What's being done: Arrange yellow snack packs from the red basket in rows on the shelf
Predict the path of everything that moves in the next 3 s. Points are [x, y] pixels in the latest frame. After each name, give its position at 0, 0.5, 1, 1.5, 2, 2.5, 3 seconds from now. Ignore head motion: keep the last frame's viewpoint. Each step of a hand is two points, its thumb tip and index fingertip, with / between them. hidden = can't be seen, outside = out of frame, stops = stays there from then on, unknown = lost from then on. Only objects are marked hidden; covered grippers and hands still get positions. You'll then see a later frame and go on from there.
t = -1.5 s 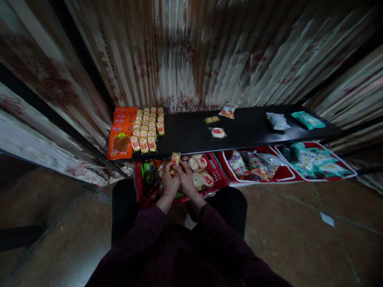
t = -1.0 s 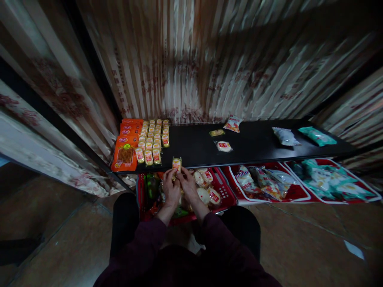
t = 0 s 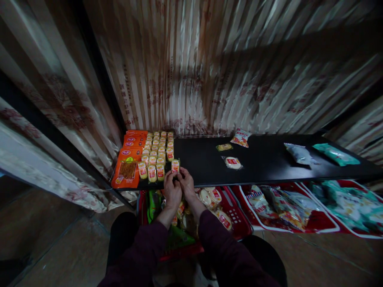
yellow snack pack with red label: [175, 167] [173, 162] [171, 159] stops
left hand: [175, 182]/[178, 174] [174, 174]/[176, 169] [174, 170]/[177, 167] [173, 169]/[176, 165] [174, 169]/[175, 165] stops

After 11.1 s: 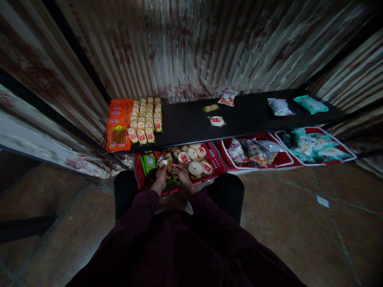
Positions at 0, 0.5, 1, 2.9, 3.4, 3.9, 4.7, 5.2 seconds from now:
yellow snack pack with red label: [169, 167] [170, 168] [169, 170] [169, 170] [171, 165] [172, 165] [173, 164] [173, 158]

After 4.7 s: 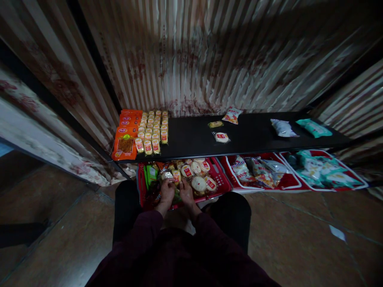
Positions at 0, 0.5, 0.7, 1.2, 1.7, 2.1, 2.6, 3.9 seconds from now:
yellow snack pack with red label: [177, 177] [177, 171] [177, 167] [175, 158] [170, 148] [168, 144] [167, 142] [165, 142]
left hand: [173, 185]/[175, 181] [172, 180]/[175, 175] [173, 178]/[175, 170] [171, 171]/[173, 161] [168, 162]/[170, 153] [167, 156]/[169, 149] [167, 152]/[169, 147] [168, 152]/[169, 146]
right hand: [181, 181]/[178, 178] [181, 177]/[178, 173] [180, 173]/[178, 169] [177, 165]/[177, 159] [173, 154]/[173, 150] [170, 149]/[170, 147] [170, 148]/[169, 145] [169, 148]/[168, 145]

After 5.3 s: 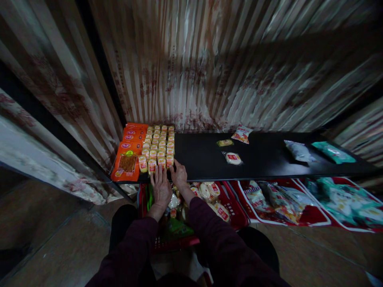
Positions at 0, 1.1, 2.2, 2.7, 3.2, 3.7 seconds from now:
left hand: [166, 181]/[166, 169] [171, 178]/[173, 165] [171, 156]/[170, 146] [173, 154]/[171, 145] [172, 149]/[170, 143] [172, 148]/[170, 142]
right hand: [172, 166]/[172, 160] [180, 157]/[177, 154] [177, 145]/[173, 143] [181, 142]/[177, 141] [179, 137]/[174, 137] [178, 137]/[174, 137]

